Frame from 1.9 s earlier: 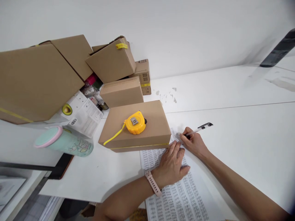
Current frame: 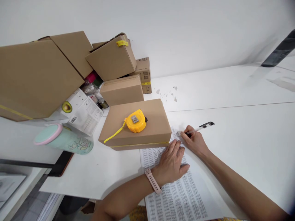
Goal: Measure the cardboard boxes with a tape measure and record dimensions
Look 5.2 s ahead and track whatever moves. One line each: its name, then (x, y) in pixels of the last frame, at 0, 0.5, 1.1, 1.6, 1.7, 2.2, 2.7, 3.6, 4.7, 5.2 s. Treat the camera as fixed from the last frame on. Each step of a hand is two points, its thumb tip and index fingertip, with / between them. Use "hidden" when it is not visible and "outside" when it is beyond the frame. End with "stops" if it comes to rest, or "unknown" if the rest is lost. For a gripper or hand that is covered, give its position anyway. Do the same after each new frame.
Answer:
yellow tape measure: (136, 121) (136, 121) (134, 119) (135, 122) (149, 138) (140, 153) (98, 120) (101, 117) (90, 124) (144, 180)
black and clear pen: (199, 129) (203, 128) (198, 151) stops
right hand: (181, 132)/(185, 136) (182, 131)/(187, 135) (196, 134)/(183, 125) (205, 130)/(197, 124) (210, 136)/(199, 132) (196, 170)/(186, 170) (167, 111)/(170, 119) (160, 112)/(160, 117) (164, 111)/(171, 115) (139, 96)/(142, 96)

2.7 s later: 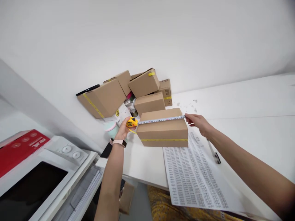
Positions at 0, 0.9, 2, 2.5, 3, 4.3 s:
yellow tape measure: (132, 123) (134, 121) (129, 123) (167, 170) (161, 161) (166, 169)
left hand: (131, 117)/(132, 119) (131, 115)/(134, 117) (129, 119)/(127, 117) (160, 161)/(166, 159) (154, 146)/(163, 151) (162, 151)/(166, 148)
right hand: (184, 114)/(187, 120) (180, 116)/(180, 121) (182, 113)/(188, 117) (164, 105)/(166, 104) (161, 108)/(163, 110) (161, 109)/(164, 111)

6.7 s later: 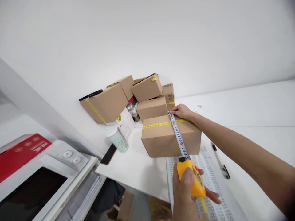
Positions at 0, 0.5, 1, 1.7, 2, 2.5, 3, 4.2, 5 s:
cardboard box with yellow tape stripe: (171, 135) (171, 135) (171, 135) (171, 135) (171, 135) (166, 122) (170, 129) stops
yellow tape measure: (191, 178) (195, 181) (199, 184) (205, 189) (135, 140) (134, 129) (139, 135) (167, 123) (167, 123)
black and clear pen: (220, 160) (220, 160) (220, 160) (220, 160) (220, 160) (220, 160) (220, 160) (235, 136) (218, 137)
right hand: (170, 113)/(170, 115) (169, 114)/(172, 117) (168, 114)/(173, 117) (204, 162)/(202, 165) (222, 128)/(210, 128) (186, 124)/(184, 112) (198, 143)/(198, 133) (228, 137)/(217, 140) (205, 144)/(207, 145)

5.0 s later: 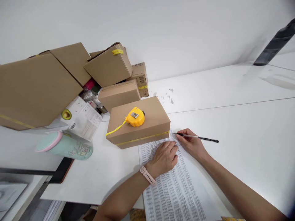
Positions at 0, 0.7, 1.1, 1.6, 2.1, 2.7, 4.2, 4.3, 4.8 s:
right hand: (177, 135)/(179, 135) (178, 137)/(183, 140) stops

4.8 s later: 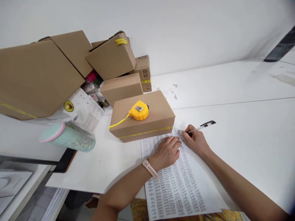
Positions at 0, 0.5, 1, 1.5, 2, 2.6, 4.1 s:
yellow tape measure: (139, 110) (139, 110) (139, 110) (139, 110) (139, 110) (138, 110) (103, 117)
black and clear pen: (200, 128) (201, 128) (201, 127) (201, 127) (199, 138) (181, 141) (181, 141)
right hand: (182, 132)/(187, 135) (183, 131)/(188, 135) (183, 131)/(188, 135) (183, 131)/(188, 135) (188, 129)/(185, 127) (188, 130)/(180, 124) (167, 101)/(170, 106)

